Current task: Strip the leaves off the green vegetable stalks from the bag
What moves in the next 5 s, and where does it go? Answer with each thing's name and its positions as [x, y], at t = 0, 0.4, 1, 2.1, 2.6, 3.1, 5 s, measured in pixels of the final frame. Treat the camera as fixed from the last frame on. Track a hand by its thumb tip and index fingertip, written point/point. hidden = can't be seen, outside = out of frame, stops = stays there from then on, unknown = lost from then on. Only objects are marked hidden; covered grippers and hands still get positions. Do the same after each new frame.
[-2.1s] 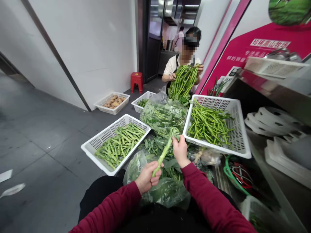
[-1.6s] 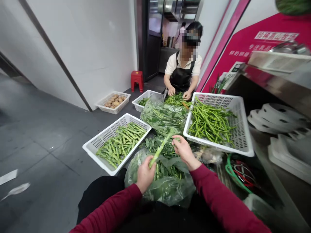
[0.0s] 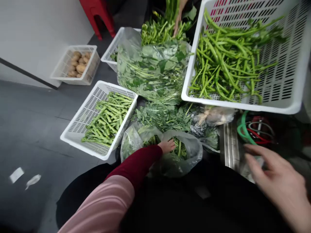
leafy green vegetable stalk: hidden hidden [178, 193] [159, 165] [142, 163] [114, 151] hidden
leafy green vegetable stalk: hidden hidden hidden [138, 183] [124, 178] [102, 172] [103, 152]
left hand: [171, 147]/[172, 146] [167, 152]/[165, 151] [171, 191]/[178, 177] [148, 189]/[154, 182] [135, 189]/[143, 178] [109, 170]/[124, 166] [114, 145]/[111, 149]
right hand: [247, 158]/[244, 148] [213, 153]/[208, 148] [160, 179]/[161, 178] [156, 157]/[146, 154] [157, 145]/[157, 148] [145, 143]/[151, 145] [150, 140]/[152, 136]

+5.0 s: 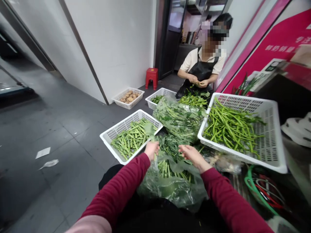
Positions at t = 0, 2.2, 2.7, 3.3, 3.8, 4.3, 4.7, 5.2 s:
leafy green vegetable stalk: [153, 142] [174, 142] [179, 145] [175, 140] [170, 137] [173, 141] [167, 134] [173, 143]
left hand: [160, 141]/[157, 143] [171, 148]/[171, 156] [173, 152]/[172, 163] [170, 147]/[171, 158] [168, 148]/[170, 156] [169, 155]/[170, 161] [164, 149]/[164, 155] [168, 157]/[166, 161]
right hand: [180, 145]/[180, 146] [175, 149]/[178, 155] [190, 135]/[187, 139] [183, 145]/[184, 150] [171, 152]/[172, 152] [172, 152]/[169, 152] [177, 143]/[180, 144] [180, 132]/[182, 132]

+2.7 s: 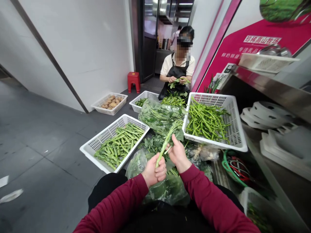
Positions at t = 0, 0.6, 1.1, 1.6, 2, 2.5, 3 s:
leafy green vegetable stalk: [165, 145] [160, 141] [156, 139] [159, 142] [153, 136] [159, 144] [162, 144]
left hand: [160, 153]/[160, 164] [156, 148]/[158, 159] [155, 149]/[157, 158] [157, 156]/[158, 162] [151, 151]/[152, 157] [155, 159]/[154, 163] [155, 158]/[156, 167]
right hand: [172, 134]/[171, 138] [168, 144]/[170, 149] [158, 154]/[159, 153] [159, 153]/[157, 154] [163, 143]/[167, 143] [164, 133]/[166, 132] [170, 131]/[168, 133]

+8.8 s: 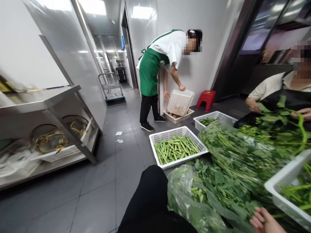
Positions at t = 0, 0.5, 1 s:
leafy green vegetable stalk: hidden [142, 173] [155, 169]

